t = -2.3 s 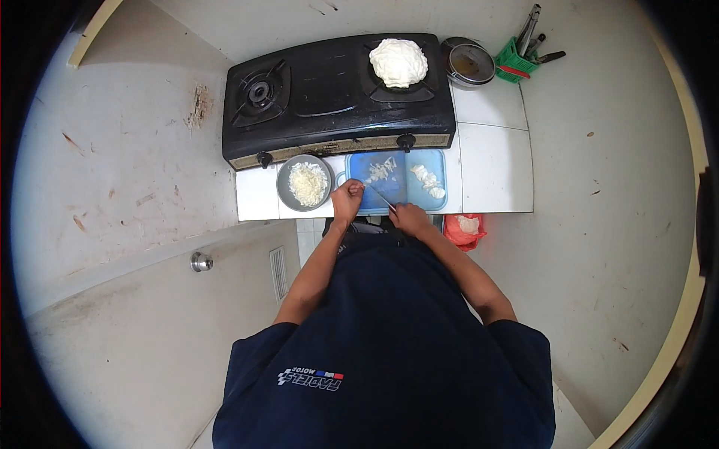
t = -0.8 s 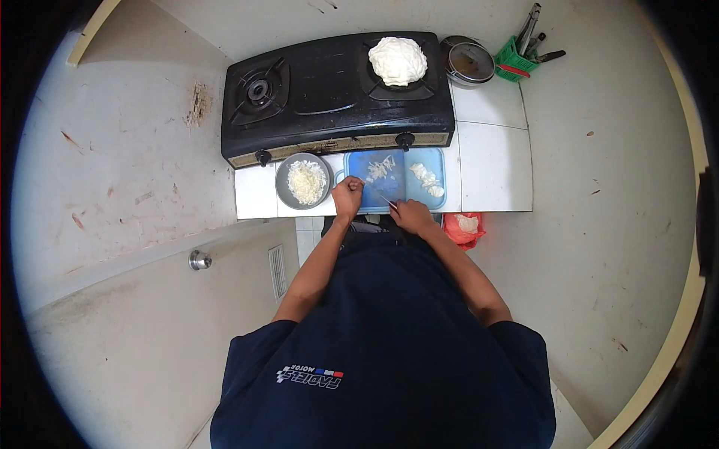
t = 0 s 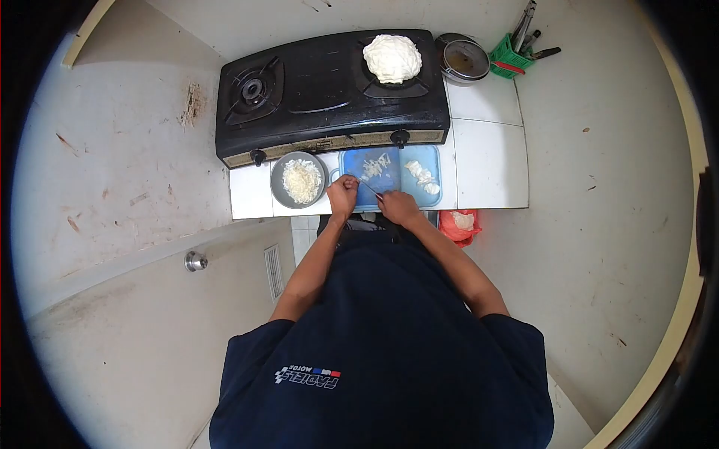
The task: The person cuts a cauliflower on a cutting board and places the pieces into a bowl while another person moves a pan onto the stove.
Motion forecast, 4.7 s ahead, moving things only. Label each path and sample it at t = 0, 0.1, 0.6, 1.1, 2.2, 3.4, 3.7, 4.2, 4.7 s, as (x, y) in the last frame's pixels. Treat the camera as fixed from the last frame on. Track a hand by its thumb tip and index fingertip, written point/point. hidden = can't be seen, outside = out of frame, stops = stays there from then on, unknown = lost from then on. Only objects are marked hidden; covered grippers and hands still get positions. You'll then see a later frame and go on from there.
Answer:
small knife with dark red handle: (374, 192) (373, 191) (375, 192) (377, 194) (374, 192) (395, 185) (406, 190) (453, 213) (462, 229)
left hand: (355, 181)/(355, 181) (355, 181)/(355, 181) (355, 181)/(355, 181) (355, 180)/(355, 180) (355, 180)/(355, 179) (372, 192)/(383, 168) (363, 184)/(370, 159) (421, 194)/(425, 185) (432, 198)/(437, 181)
right hand: (380, 203)/(390, 205) (378, 202)/(387, 203) (378, 203)/(387, 204) (380, 207)/(390, 208) (377, 202)/(385, 203) (399, 197)/(408, 193) (414, 207)/(423, 205) (450, 223)/(454, 228) (459, 238)/(461, 245)

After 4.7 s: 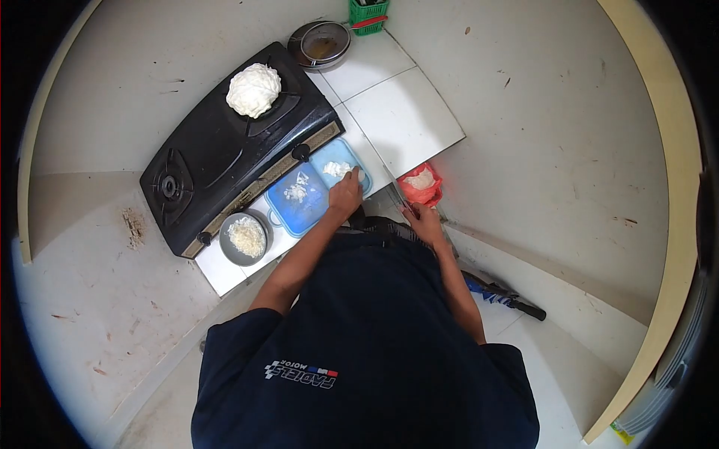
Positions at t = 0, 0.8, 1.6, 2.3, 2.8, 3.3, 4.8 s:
small knife with dark red handle: (402, 199) (355, 183) (317, 208) (318, 212) (319, 211) (317, 210) (309, 214)
small white cauliflower chunk: (359, 175) (309, 195) (292, 215) stops
left hand: (360, 187)/(357, 168) (300, 198)/(305, 194) (292, 221)/(285, 213) (286, 217)/(283, 213) (289, 219)/(287, 210) (290, 216)/(286, 207) (293, 218)/(291, 212)
right hand: (403, 209)/(411, 213) (363, 199)/(375, 200) (326, 217)/(338, 214) (326, 220)/(338, 216) (327, 220)/(336, 217) (327, 220)/(338, 219) (318, 224)/(326, 221)

